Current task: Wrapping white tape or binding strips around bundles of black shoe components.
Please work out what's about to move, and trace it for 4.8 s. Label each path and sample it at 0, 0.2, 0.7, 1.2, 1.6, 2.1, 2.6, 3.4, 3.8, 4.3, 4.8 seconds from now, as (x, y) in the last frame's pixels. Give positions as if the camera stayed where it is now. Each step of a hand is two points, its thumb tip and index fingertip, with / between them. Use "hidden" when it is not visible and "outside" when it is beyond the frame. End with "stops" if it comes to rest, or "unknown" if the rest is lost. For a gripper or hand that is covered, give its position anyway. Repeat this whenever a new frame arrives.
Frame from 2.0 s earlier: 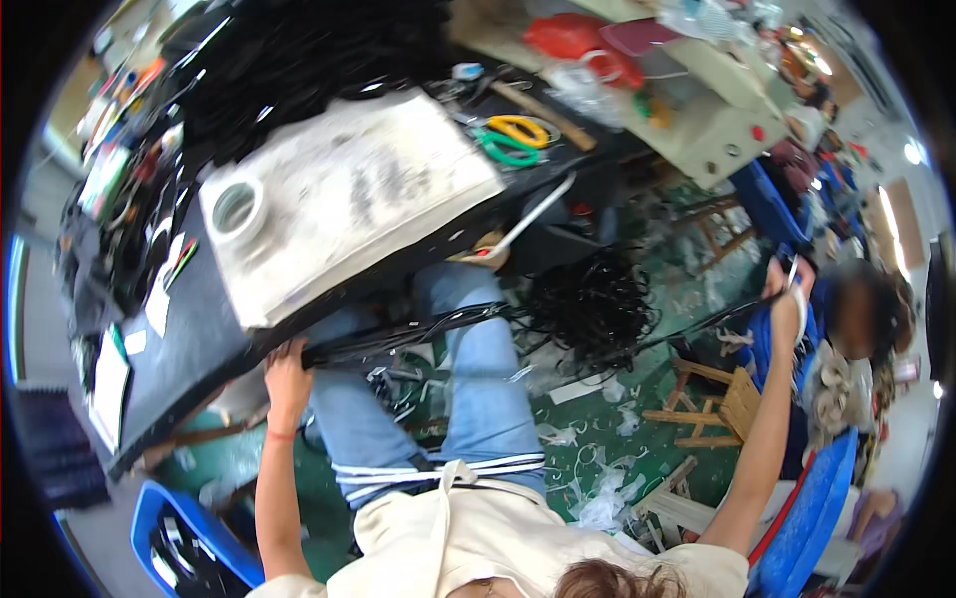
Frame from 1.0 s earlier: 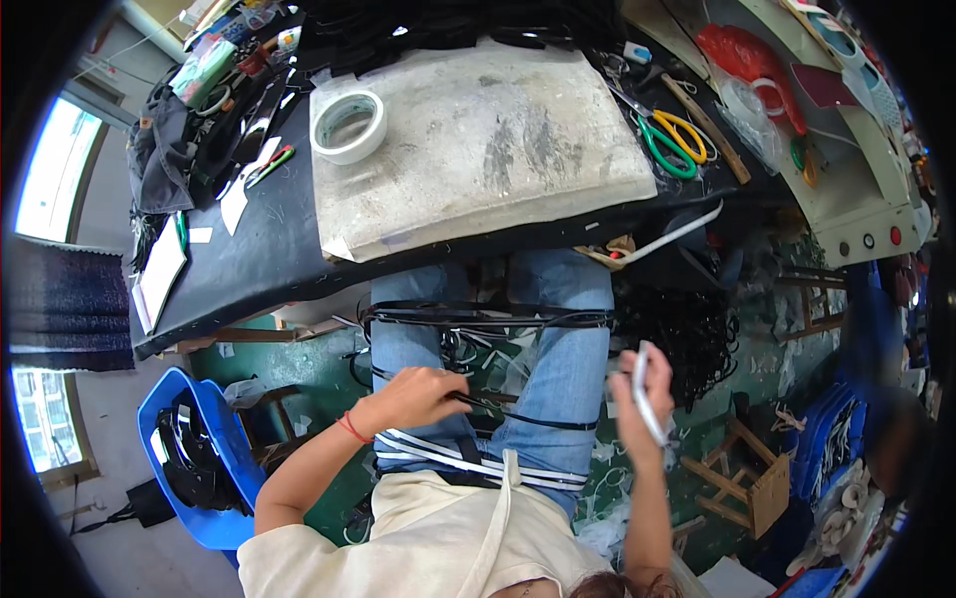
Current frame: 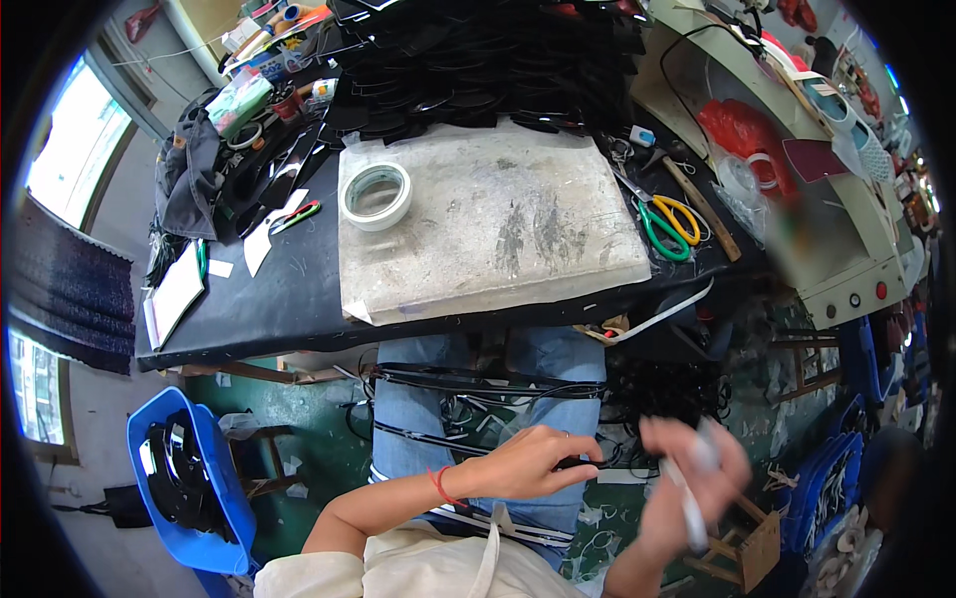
thin white tape roll: (687, 501) (652, 476) (713, 493) (672, 500) (682, 503) (633, 487) (689, 482) (610, 483) (634, 470) (631, 467) (628, 463)
long glossy black strip: (575, 462) (584, 463) (563, 457) (560, 464) (464, 453) (585, 469) (588, 460) (557, 458) (573, 458) (573, 459) (522, 449)
left hand: (594, 475)/(592, 461) (561, 473)/(548, 462) (335, 407)/(325, 398) (498, 450)/(488, 439) (291, 379)/(285, 392) (586, 474)/(581, 462) (573, 462)/(569, 453) (551, 462)/(571, 451) (549, 458)/(556, 453) (559, 460)/(549, 462) (442, 432)/(434, 435)
right hand: (691, 461)/(702, 425) (630, 435)/(648, 422) (725, 440)/(727, 440) (660, 442)/(659, 438) (675, 453)/(677, 445) (612, 439)/(611, 431) (673, 437)/(668, 430) (574, 461)/(564, 434) (595, 464)/(599, 456) (598, 456)/(588, 454) (600, 458)/(584, 458)

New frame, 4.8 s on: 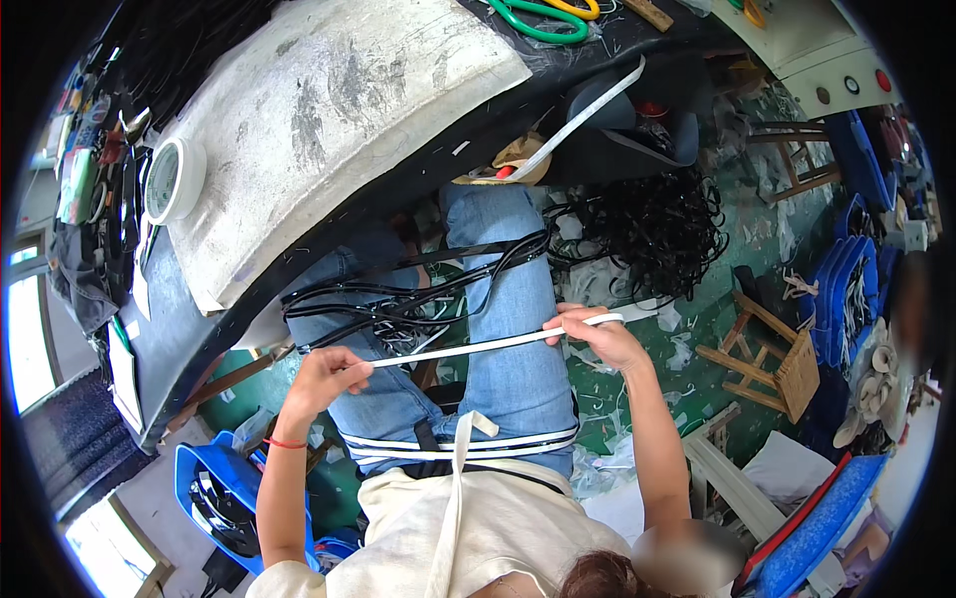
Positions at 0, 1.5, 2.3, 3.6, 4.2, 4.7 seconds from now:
long glossy black strip: (463, 348) (474, 348) (514, 346) (513, 343) (423, 356) (512, 342)
left hand: (369, 367)/(365, 374) (371, 372)/(362, 378) (502, 364)/(490, 353) (480, 362)/(481, 361) (256, 384)/(257, 389) (494, 355)/(483, 349)

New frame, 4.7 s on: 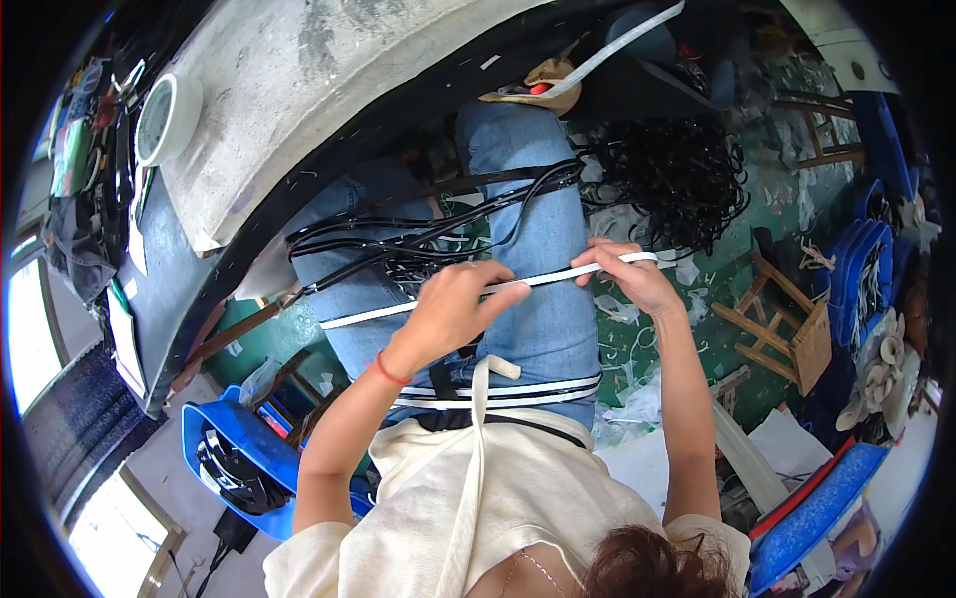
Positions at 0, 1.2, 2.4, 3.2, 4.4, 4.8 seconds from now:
thin white tape roll: hidden hidden hidden hidden (367, 153) (601, 145)
stack of white tape rolls: (167, 120) (167, 120) (167, 120) (167, 120) (294, 190) (121, 227)
long glossy black strip: (538, 278) (548, 279) (474, 331) (400, 479) (244, 497) (244, 497)
left hand: (519, 291)/(507, 285) (511, 288)/(507, 286) (107, 522)/(101, 512) (341, 344)/(344, 330) (367, 241)/(371, 199) (156, 232)/(150, 221)
right hand: (598, 253)/(574, 264) (591, 260)/(570, 267) (685, 190)/(679, 195) unknown

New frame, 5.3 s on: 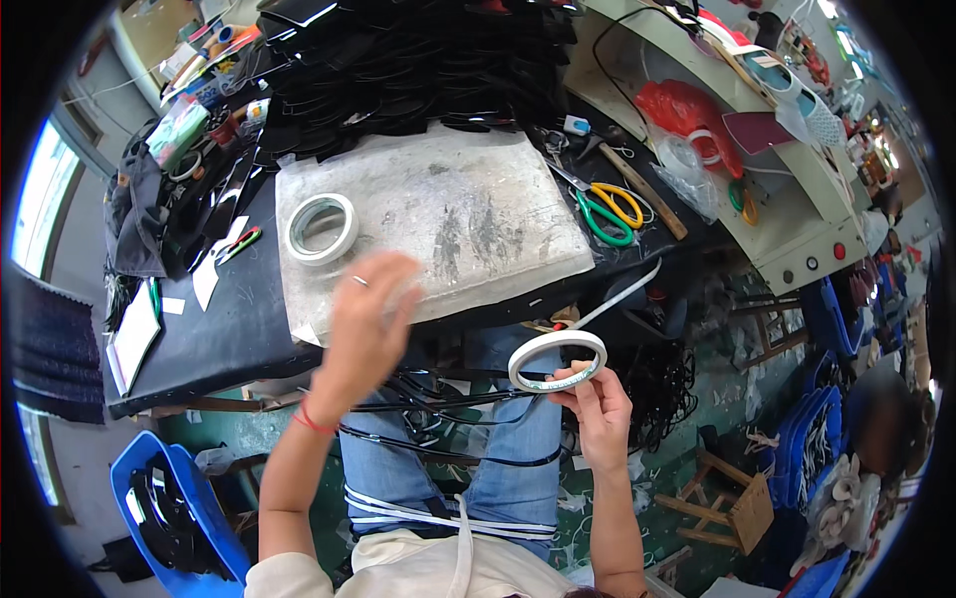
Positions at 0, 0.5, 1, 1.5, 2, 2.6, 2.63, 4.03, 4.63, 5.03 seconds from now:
thin white tape roll: (557, 362) (538, 370) (547, 386) (579, 376) (568, 440) (571, 476) (563, 473) (755, 449) (585, 464) (598, 452)
long glossy black strip: (456, 457) (456, 457) (456, 457) (456, 457) (456, 457) (462, 449) (459, 452) (579, 446) (548, 432) (560, 434)
left hand: (415, 297)/(415, 267) (493, 353)/(504, 336) (519, 373)/(525, 371) (541, 398)/(547, 376) (505, 424)/(508, 410) (410, 452)/(416, 438) (408, 455)/(412, 442) (516, 474)/(514, 475) (512, 456)/(519, 448) (517, 452)/(511, 455)
right hand: (582, 381)/(572, 362) (571, 397)/(572, 377) (586, 389)/(572, 369) (602, 386)/(585, 357) (511, 420)/(533, 384) (532, 456)/(539, 449) (522, 454)/(530, 447) (752, 405)/(753, 407) (544, 452)/(537, 437) (556, 448)/(557, 441)

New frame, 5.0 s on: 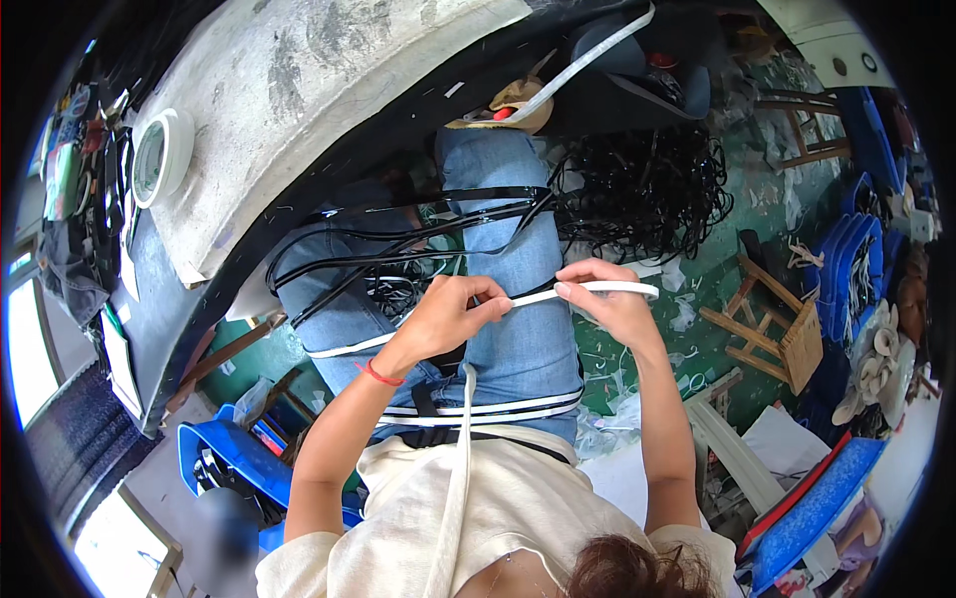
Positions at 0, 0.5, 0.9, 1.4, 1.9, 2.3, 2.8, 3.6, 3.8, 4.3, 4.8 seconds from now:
thin white tape roll: (618, 287) (615, 282) (613, 274) (613, 269) (612, 268) (614, 269) (620, 269) (616, 268) stops
long glossy black strip: (532, 295) (540, 288) (488, 298) (414, 312) (526, 292) (482, 300) (438, 318) (491, 305) (443, 315) (462, 316) (542, 291)
left hand: (506, 303)/(502, 306) (513, 300)/(500, 304) (396, 318)/(387, 329) (228, 361)/(227, 364) (494, 306)/(483, 302) (383, 322)/(374, 332) (271, 361)/(265, 351) (394, 333)/(387, 339) (299, 356)/(297, 361) (339, 341)/(334, 322) (507, 308)/(485, 316)
right hand: (559, 288)/(560, 277) (564, 277)/(553, 277) (567, 274)/(549, 280) (568, 274)/(548, 276) (570, 269)/(551, 274) (571, 271)/(550, 276) (577, 272)/(558, 278) (571, 273)/(552, 282) stops

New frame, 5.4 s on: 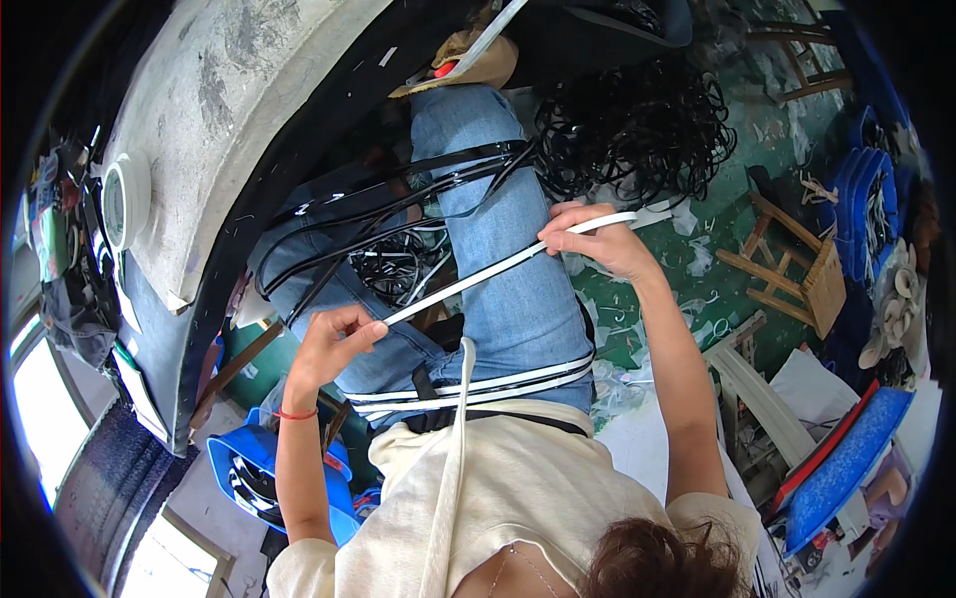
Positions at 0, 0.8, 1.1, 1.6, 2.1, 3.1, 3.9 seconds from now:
thin white tape roll: (603, 221) (602, 219) (604, 238) (595, 216) hidden (604, 247) (589, 243)
long glossy black strip: (466, 283) (444, 294) (443, 294) (440, 290) (698, 215) (429, 302) (501, 258)
left hand: (383, 326)/(372, 339) (329, 352)/(326, 361) (332, 351)/(328, 361) (325, 348)/(319, 359) (430, 296)/(443, 297) (328, 344)/(318, 325) (479, 274)/(471, 278)

